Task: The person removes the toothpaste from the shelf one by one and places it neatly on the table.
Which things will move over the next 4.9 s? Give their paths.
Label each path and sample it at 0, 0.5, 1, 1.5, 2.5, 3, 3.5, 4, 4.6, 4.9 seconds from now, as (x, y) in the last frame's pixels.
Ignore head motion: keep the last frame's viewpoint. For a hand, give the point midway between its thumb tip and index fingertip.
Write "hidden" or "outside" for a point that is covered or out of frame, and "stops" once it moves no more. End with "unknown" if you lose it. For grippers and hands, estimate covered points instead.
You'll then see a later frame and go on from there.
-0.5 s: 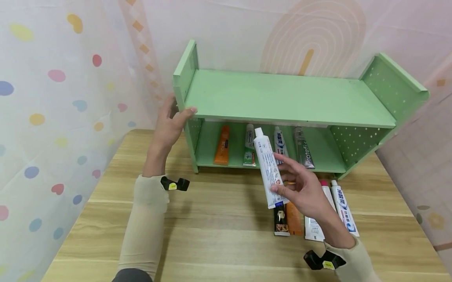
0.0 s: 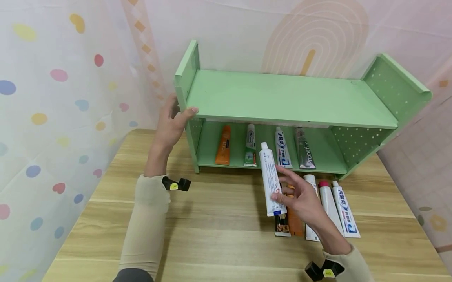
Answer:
white toothpaste tube with small blue print: (271, 180) (268, 191) (264, 198) (262, 203) (262, 207) stops
right hand: (262, 181) (260, 190) (256, 197) (253, 202) (252, 210) (254, 213) (256, 207) (266, 190) (280, 171) (290, 162)

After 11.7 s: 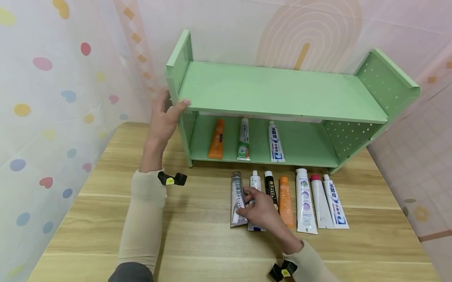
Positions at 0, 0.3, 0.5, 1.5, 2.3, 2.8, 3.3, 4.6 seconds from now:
right hand: (229, 199) (229, 202) (229, 202) (237, 197) (247, 175) (261, 164) (269, 150) (267, 140)

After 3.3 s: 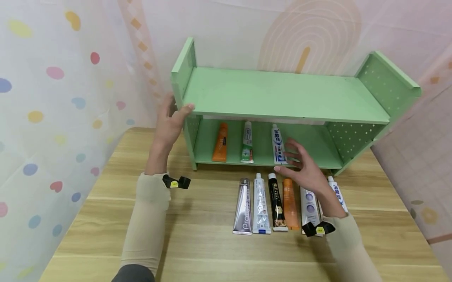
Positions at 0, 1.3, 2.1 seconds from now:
right hand: (272, 152) (270, 142) (268, 146)

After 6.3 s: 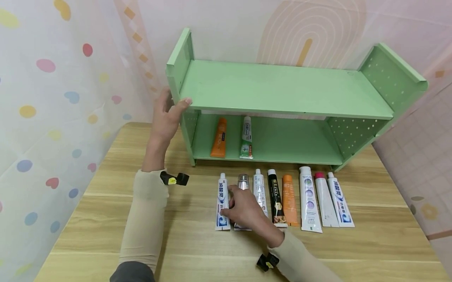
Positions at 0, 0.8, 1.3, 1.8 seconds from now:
right hand: (214, 198) (220, 189) (228, 171) (238, 156)

